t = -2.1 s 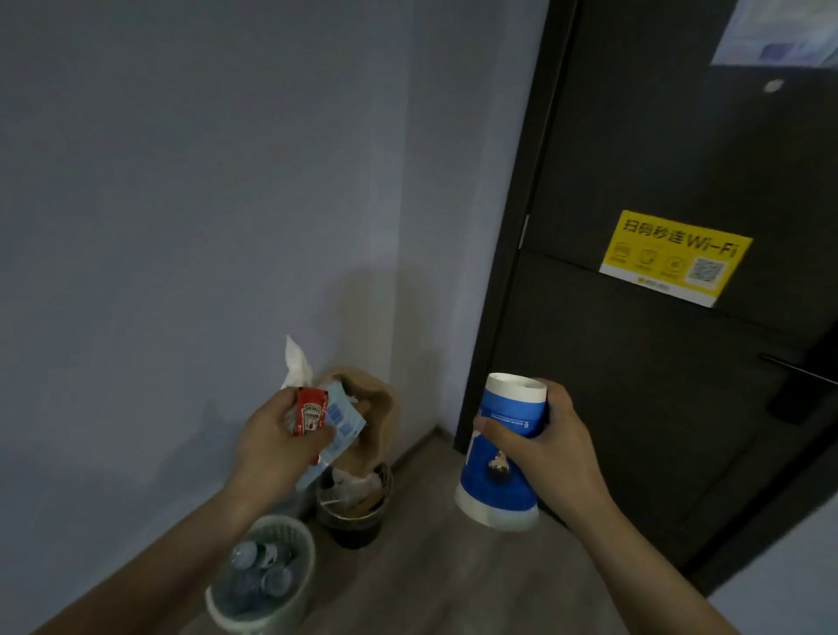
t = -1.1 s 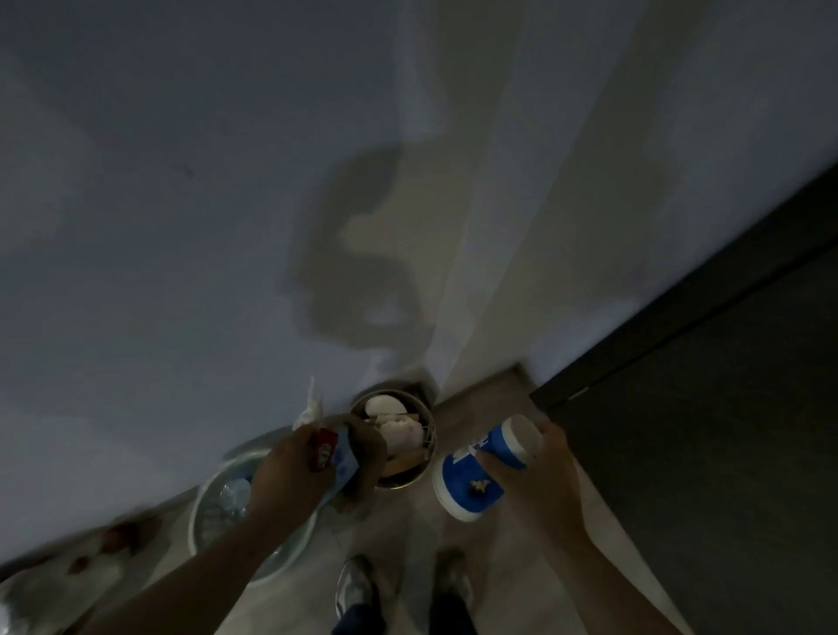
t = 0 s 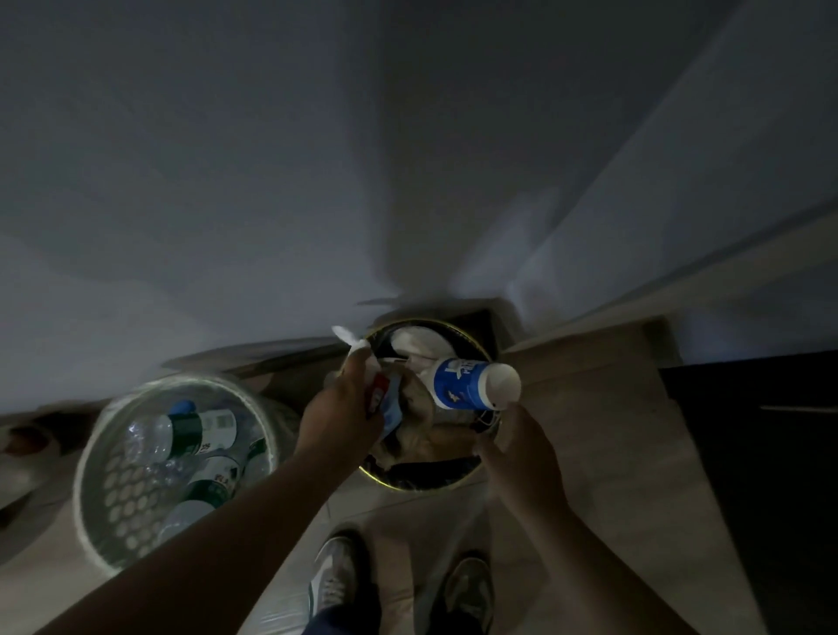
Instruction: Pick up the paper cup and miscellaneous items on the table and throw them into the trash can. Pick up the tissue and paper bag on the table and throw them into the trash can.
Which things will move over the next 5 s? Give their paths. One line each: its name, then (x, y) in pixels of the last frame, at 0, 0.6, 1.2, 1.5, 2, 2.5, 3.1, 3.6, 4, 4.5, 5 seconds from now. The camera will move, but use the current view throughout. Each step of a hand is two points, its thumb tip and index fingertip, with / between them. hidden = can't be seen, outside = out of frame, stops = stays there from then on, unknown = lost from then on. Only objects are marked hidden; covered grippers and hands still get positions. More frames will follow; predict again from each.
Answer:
bunch of wrappers, tissue and cardboard cup holder: (395, 410) (421, 414) hidden hidden hidden hidden hidden hidden hidden hidden hidden
left hand: (381, 410)/(369, 349) (414, 399)/(391, 358) unknown
right hand: (480, 438)/(494, 412) (499, 450)/(520, 406) unknown

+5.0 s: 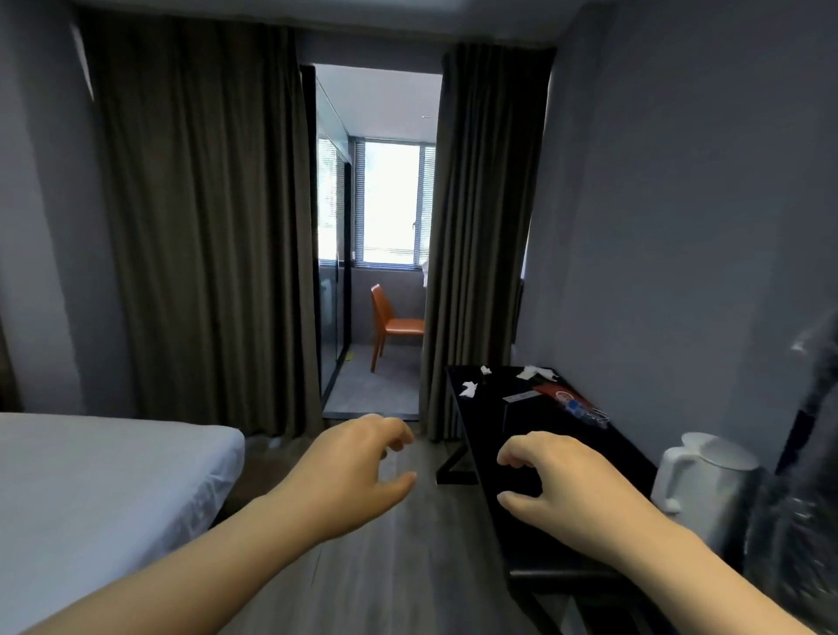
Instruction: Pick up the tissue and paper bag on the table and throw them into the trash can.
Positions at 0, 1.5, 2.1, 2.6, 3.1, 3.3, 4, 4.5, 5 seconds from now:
long crumpled white tissue: (469, 389) (469, 389) (469, 389) (469, 389) (469, 389) (469, 389) (469, 392) (486, 387) (486, 388)
long flat white wrapper: (521, 395) (521, 395) (521, 395) (521, 395) (521, 395) (521, 395) (518, 393) (499, 391) (497, 394)
left hand: (426, 469)/(424, 432) (424, 335)/(426, 331) (447, 342)/(450, 340) (477, 359)/(478, 358) (481, 373)/(482, 373) (482, 373)/(484, 374) (476, 385)/(483, 383) (487, 377)/(489, 376) (490, 370)/(494, 362)
right hand: (493, 489)/(490, 459) (453, 345)/(457, 342) (470, 350)/(477, 349) (504, 360)/(506, 359) (508, 376)/(513, 378) (508, 379)/(515, 384) (494, 389)/(509, 387) (490, 386)/(493, 389) (503, 385)/(509, 386)

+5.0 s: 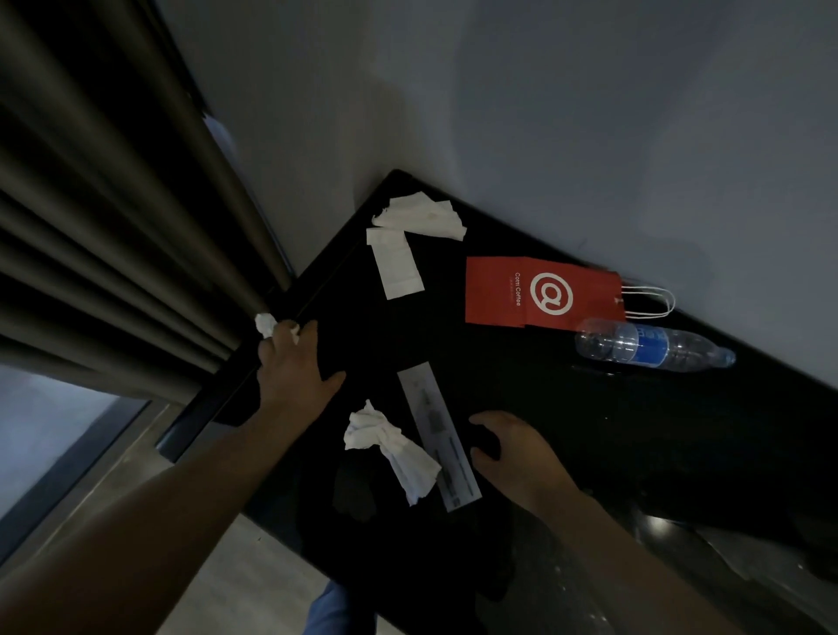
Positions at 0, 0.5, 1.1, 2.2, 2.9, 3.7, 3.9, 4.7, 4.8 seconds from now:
small crumpled white tissue: (275, 327) (305, 337) (391, 401) stops
flat folded white tissues: (412, 229) (412, 229) (412, 229) (420, 250) (426, 370) (444, 382) stops
red paper bag: (545, 293) (545, 293) (545, 293) (545, 293) (545, 293) (549, 293) (543, 295) (529, 298) (535, 301)
left hand: (341, 373)/(313, 324) (332, 361)/(323, 347) (400, 344)/(392, 332) (410, 279)/(399, 257) (415, 406)/(405, 377) (527, 334)/(518, 293) (537, 330)/(535, 271) (542, 346)/(522, 267) (546, 355)/(528, 268)
right hand: (470, 444)/(467, 410) (467, 426)/(465, 392) (491, 397)/(500, 363) (482, 390)/(513, 340) (499, 404)/(514, 357) (574, 440)/(614, 388) (575, 438)/(615, 388) (577, 440)/(617, 387) (583, 442)/(621, 394)

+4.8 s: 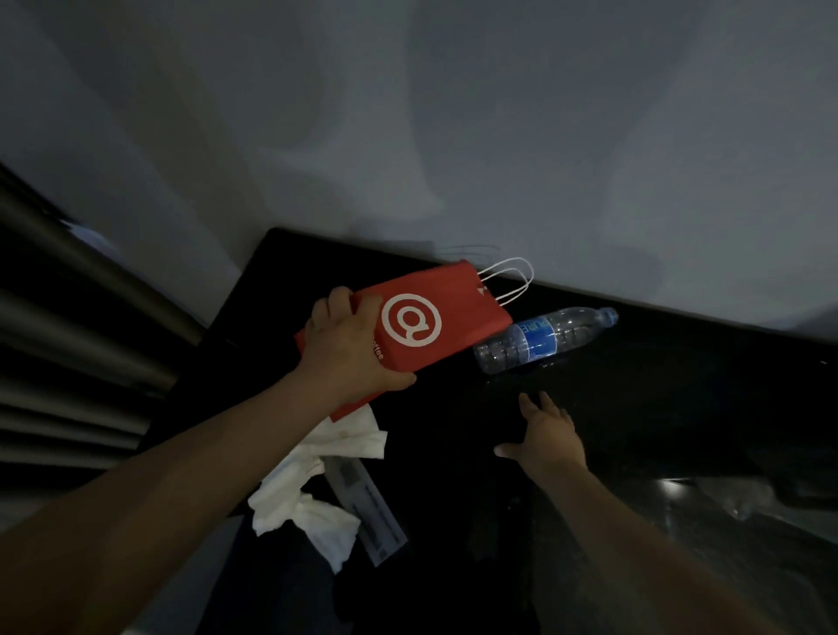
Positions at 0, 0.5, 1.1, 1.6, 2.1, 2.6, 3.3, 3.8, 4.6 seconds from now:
long crumpled white tissue: (314, 520) (314, 520) (314, 520) (324, 531) (311, 504) (287, 515) (348, 496) (460, 517) (480, 561)
flat folded white tissues: (346, 436) (346, 436) (346, 436) (316, 429) (312, 445) (299, 457) (356, 441) (479, 463) (489, 485)
long flat white wrapper: (365, 507) (365, 507) (365, 507) (365, 507) (365, 507) (347, 547) (394, 517) (476, 559) (487, 596)
red paper bag: (405, 326) (443, 489) (452, 546) stops
left hand: (414, 380)/(380, 298) (474, 555)/(416, 449) (307, 507)/(255, 456) (325, 535)/(294, 462) (286, 505)/(277, 485) (261, 513)/(256, 486) (322, 478)/(320, 439) (446, 496)/(433, 450) (499, 553)/(453, 476)
right hand: (497, 448)/(526, 388) (576, 517)/(611, 475) (456, 522)/(465, 488) (343, 489)/(345, 424) (351, 470)/(345, 465) (340, 524)/(329, 484) (394, 477)/(401, 490) (497, 526)/(495, 527) (543, 576)/(544, 536)

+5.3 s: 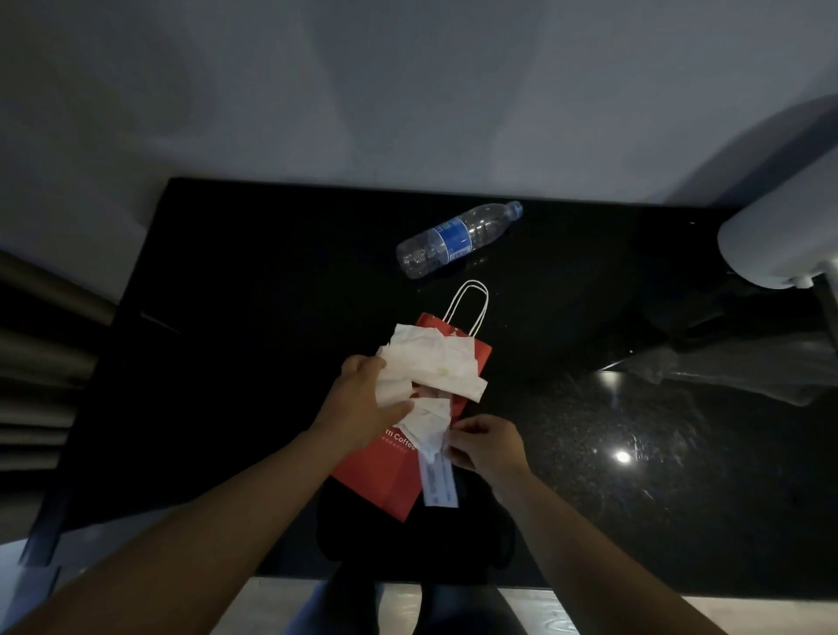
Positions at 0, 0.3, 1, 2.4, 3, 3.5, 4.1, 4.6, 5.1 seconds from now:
long crumpled white tissue: (420, 424) (426, 423) (440, 416) (334, 332) (338, 319) (333, 288) outside hidden hidden
flat folded white tissues: (433, 363) (436, 361) (451, 361) (338, 277) (343, 265) (339, 228) hidden hidden hidden
long flat white wrapper: (437, 471) (411, 466) (448, 460) (334, 344) (339, 328) (322, 311) hidden hidden hidden
red paper bag: (403, 436) (403, 436) (414, 420) (317, 358) (322, 345) (319, 315) hidden hidden hidden
clear plastic bottle with blue label: (456, 238) (456, 238) (456, 238) (451, 208) (461, 276) (473, 234) hidden hidden hidden
left hand: (410, 402)/(384, 357) (436, 420)/(389, 354) (456, 438)/(428, 356) (359, 338)/(306, 296) (361, 329)/(311, 284) (359, 297)/(308, 248) unknown
right hand: (445, 440)/(448, 435) (475, 432)/(479, 423) (532, 406)/(537, 399) (455, 252)/(450, 198) (461, 298)/(459, 236) (454, 244)/(481, 228) unknown

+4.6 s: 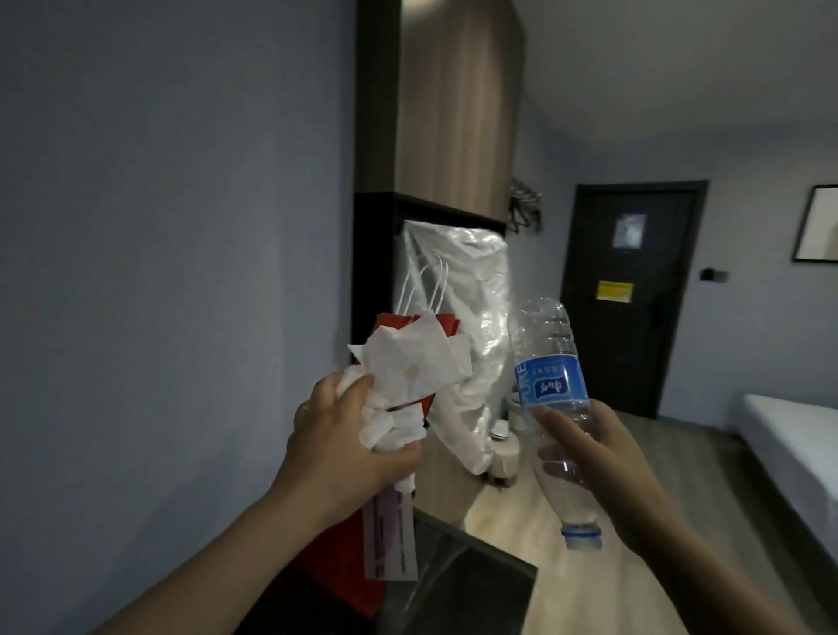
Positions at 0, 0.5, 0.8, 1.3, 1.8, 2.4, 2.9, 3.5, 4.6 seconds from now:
long crumpled white tissue: (392, 428) (612, 401) (628, 380) (601, 345) (616, 335) (583, 320) (568, 318) (552, 315) (533, 329)
flat folded white tissues: (412, 359) (626, 358) (639, 347) (609, 323) (622, 318) (587, 308) (571, 309) (553, 308) (531, 325)
long flat white wrapper: (389, 530) (620, 470) (632, 430) (603, 376) (619, 358) (584, 336) (571, 331) (555, 325) (539, 334)
red paper bag: (373, 465) (601, 426) (619, 397) (595, 356) (611, 343) (579, 326) (565, 323) (550, 319) (534, 331)
clear plastic bottle with blue label: (555, 408) (770, 396) (760, 382) (694, 343) (687, 329) (636, 314) (613, 314) (585, 313) (553, 334)
left hand: (417, 449)/(377, 365) (647, 416)/(592, 360) (653, 388)/(612, 350) (616, 350)/(592, 331) (625, 339)/(611, 330) (587, 323)/(578, 320) (574, 319)/(564, 318) (558, 315)/(548, 315) (539, 327)/(527, 329)
right hand: (539, 418)/(545, 398) (759, 400)/(770, 389) (750, 381)/(761, 377) (691, 343)/(698, 345) (684, 329)/(689, 329) (633, 315)/(638, 315) (611, 313)/(615, 314) (584, 312)/(587, 315) (553, 335)/(556, 338)

